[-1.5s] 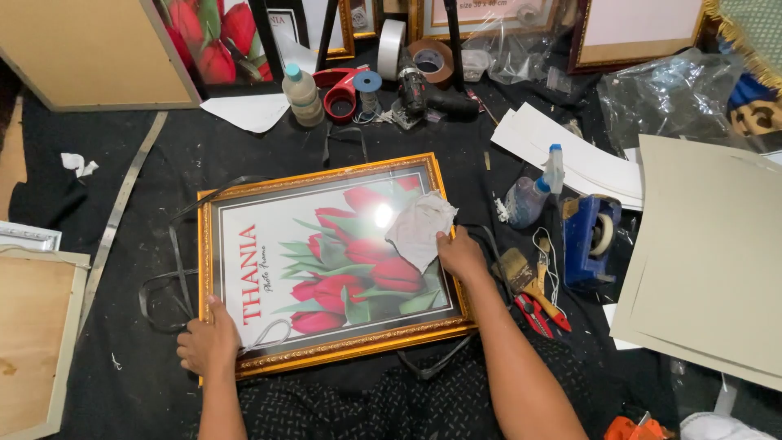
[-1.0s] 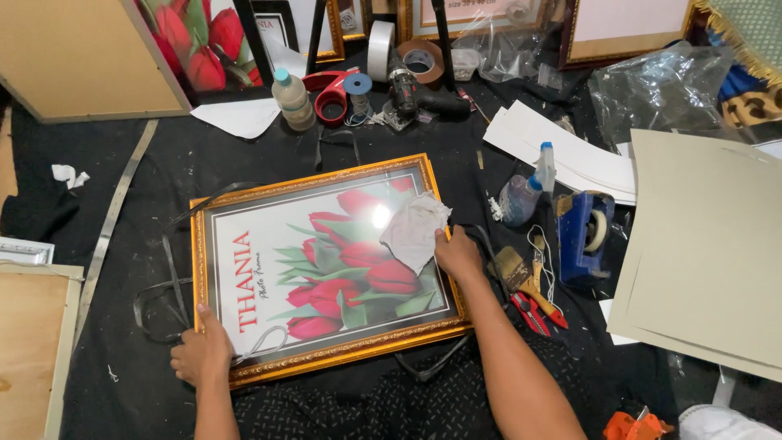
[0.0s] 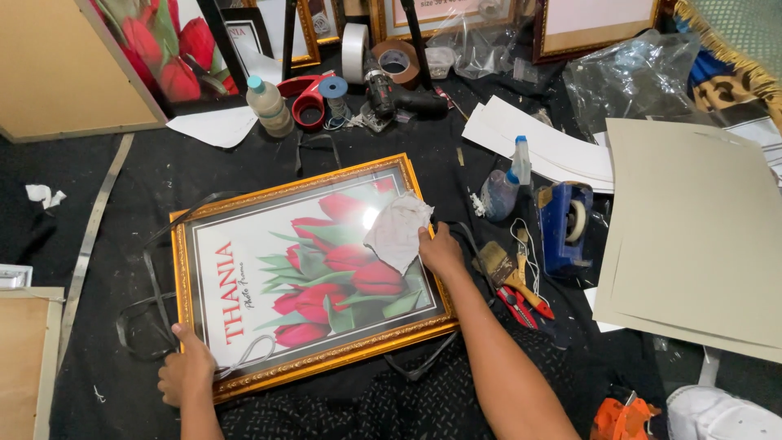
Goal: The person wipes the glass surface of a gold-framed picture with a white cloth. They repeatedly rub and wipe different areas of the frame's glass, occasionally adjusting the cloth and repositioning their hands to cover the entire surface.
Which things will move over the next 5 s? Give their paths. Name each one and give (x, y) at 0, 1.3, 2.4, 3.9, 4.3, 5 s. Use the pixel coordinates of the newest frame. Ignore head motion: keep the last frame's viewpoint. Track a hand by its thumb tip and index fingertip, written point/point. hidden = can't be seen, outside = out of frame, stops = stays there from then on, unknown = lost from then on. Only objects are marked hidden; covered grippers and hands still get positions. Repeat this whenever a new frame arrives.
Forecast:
white wiping cloth: (398, 230) (401, 229) (405, 220) (385, 160) (347, 167) (175, 223)
left hand: (172, 324)/(178, 363) (177, 321)/(177, 363) (425, 272)/(417, 239) (417, 197)/(398, 175) (368, 195)/(356, 174) (205, 230)/(182, 231)
right hand: (422, 228)/(439, 224) (426, 227)/(441, 225) (428, 224)/(447, 219) (412, 210)/(417, 214) (403, 223)/(415, 220) (402, 225)/(416, 222)

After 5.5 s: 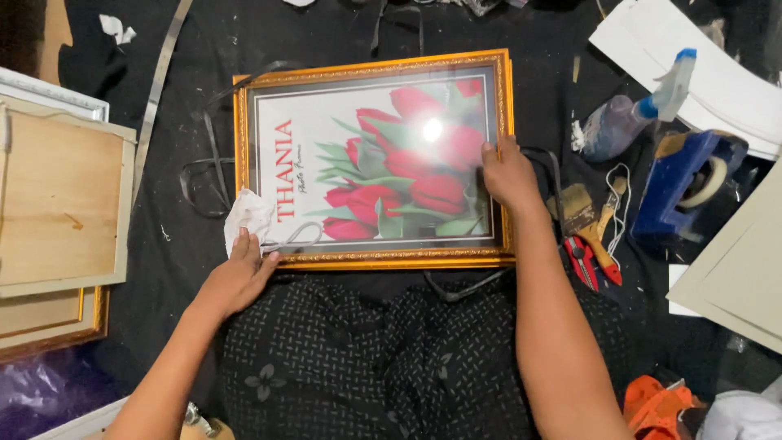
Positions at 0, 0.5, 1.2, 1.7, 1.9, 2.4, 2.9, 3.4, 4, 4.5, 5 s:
white wiping cloth: (248, 220) (481, 228) (313, 191) (457, 168) (373, 149) (274, 197) (451, 152) (465, 63) (445, 228) (275, 229) (471, 226)
left hand: (279, 252)/(255, 239) (508, 285)/(494, 244) (367, 223)/(329, 205) (489, 215)/(469, 183) (405, 194)/(378, 170) (329, 207)/(283, 201) (471, 200)/(453, 170) (491, 110)/(469, 83) (458, 287)/(449, 248) (324, 250)/(289, 238) (502, 286)/(484, 244)
right hand: (485, 144)/(502, 138) (483, 138)/(495, 139) (482, 134)/(490, 133) (491, 128)/(496, 133) (488, 130)/(493, 133) (487, 135)/(497, 127) (489, 137)/(495, 136) (493, 132)/(502, 129) (478, 146)/(488, 134) (485, 148)/(497, 135) (493, 142)/(502, 130)

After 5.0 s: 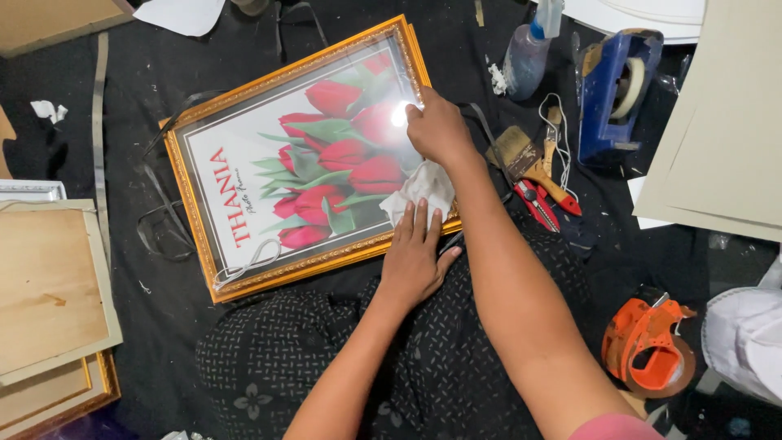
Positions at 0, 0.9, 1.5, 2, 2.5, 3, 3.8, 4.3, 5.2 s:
white wiping cloth: (419, 196) (428, 203) (445, 194) (437, 174) (420, 80) (398, 21) (445, 187) (446, 196) (387, 224)
left hand: (461, 247)/(439, 210) (448, 256)/(449, 219) (477, 248)/(472, 208) (498, 225)/(460, 181) (467, 116)/(427, 87) (451, 44)/(405, 32) (490, 235)/(465, 199) (476, 249)/(468, 213) (415, 272)/(405, 236)
right hand: (412, 106)/(423, 93) (430, 106)/(438, 90) (432, 98)/(442, 84) (452, 83)/(467, 77) (473, 62)/(481, 66) (468, 54)/(472, 64) (460, 56)/(466, 66) (456, 57)/(462, 67) (440, 72)/(451, 80)

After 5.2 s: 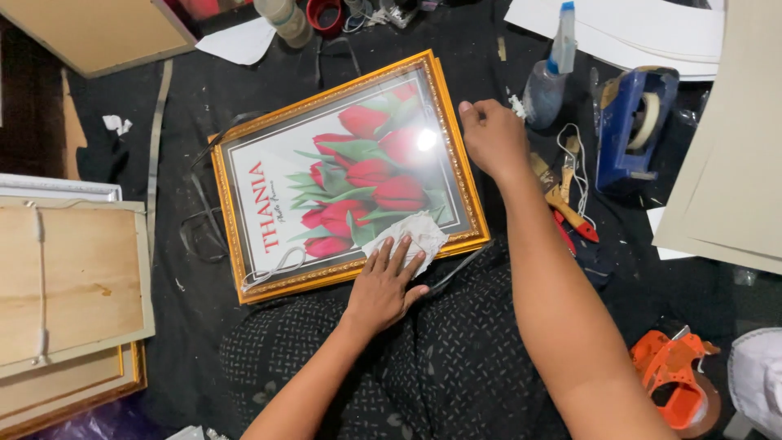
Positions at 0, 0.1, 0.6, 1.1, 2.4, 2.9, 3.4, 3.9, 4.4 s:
white wiping cloth: (406, 241) (399, 243) (343, 259) (259, 277) (233, 260) (232, 269) (227, 264) (239, 270) (238, 271)
left hand: (429, 289)/(422, 254) (422, 292)/(413, 256) (385, 298)/(357, 269) (309, 266)/(277, 282) (232, 250)/(232, 263) (220, 249)/(241, 272) (224, 247)/(234, 270) (212, 248)/(240, 271) (270, 251)/(244, 263)
right hand: (462, 103)/(473, 111) (464, 106)/(475, 113) (455, 117)/(468, 119) (456, 120)/(462, 129) (452, 152)/(478, 146) (455, 159)/(475, 161) (434, 166)/(469, 171) (436, 157)/(473, 165) (424, 162)/(465, 162)

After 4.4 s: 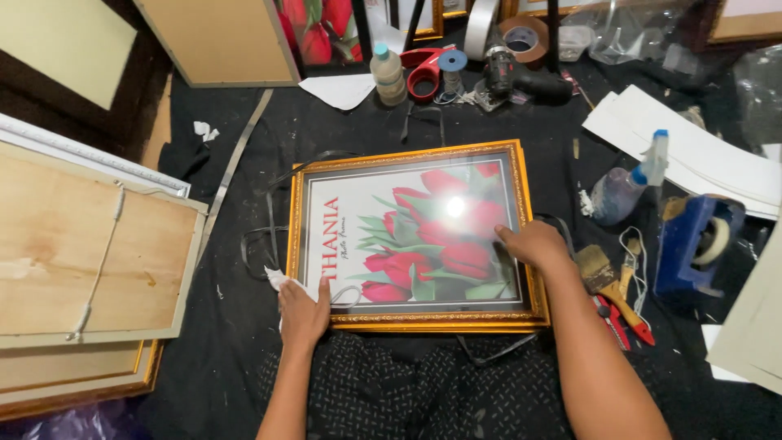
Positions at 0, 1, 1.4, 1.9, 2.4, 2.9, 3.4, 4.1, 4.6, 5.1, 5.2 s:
white wiping cloth: (286, 290) (294, 220) (293, 176) (306, 170) (452, 146) (508, 198) (418, 274) (289, 281) stops
left hand: (325, 277)/(290, 283) (331, 230)/(296, 222) (325, 173)/(296, 171) (345, 168)/(313, 166) (496, 168)/(471, 150) (535, 257)/(517, 221) (458, 328)/(426, 290) (326, 287)/(289, 281) stops
right hand: (494, 227)/(525, 234) (501, 226)/(528, 217) (499, 220)/(527, 212) (501, 214)/(524, 212) (517, 207)/(519, 204) (547, 187)/(552, 187) (527, 210)/(532, 204) (508, 218)/(519, 211) stops

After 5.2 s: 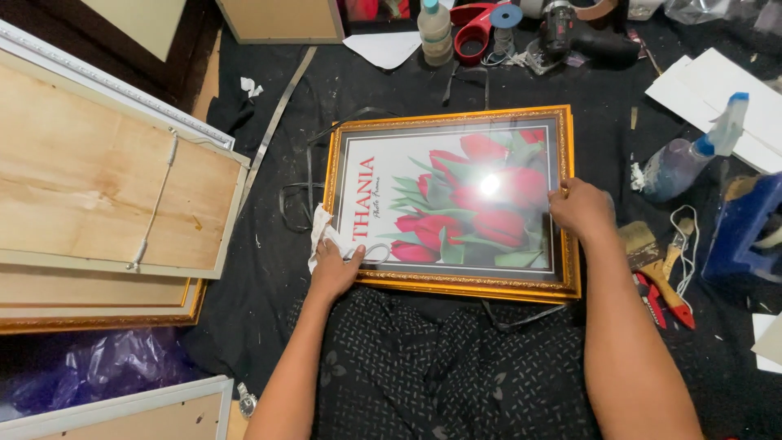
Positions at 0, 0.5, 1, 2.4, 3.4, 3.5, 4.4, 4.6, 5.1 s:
white wiping cloth: (326, 235) (330, 203) (336, 143) (559, 115) (477, 254) (480, 250) (478, 260) (490, 261) (574, 273)
left hand: (365, 246)/(328, 244) (361, 208)/(330, 201) (363, 138)/(331, 138) (583, 168)/(567, 136) (450, 296)/(434, 261) (458, 297)/(445, 260) (487, 322)/(487, 284) (502, 309)/(502, 272) (547, 313)/(556, 296)
right hand: (557, 195)/(563, 185) (558, 196)/(563, 188) (565, 183)/(572, 180) (583, 171)/(578, 170) (472, 271)/(463, 251) (467, 281)/(462, 255) (496, 242)/(500, 226) (508, 226)/(512, 214) (507, 219)/(503, 206)

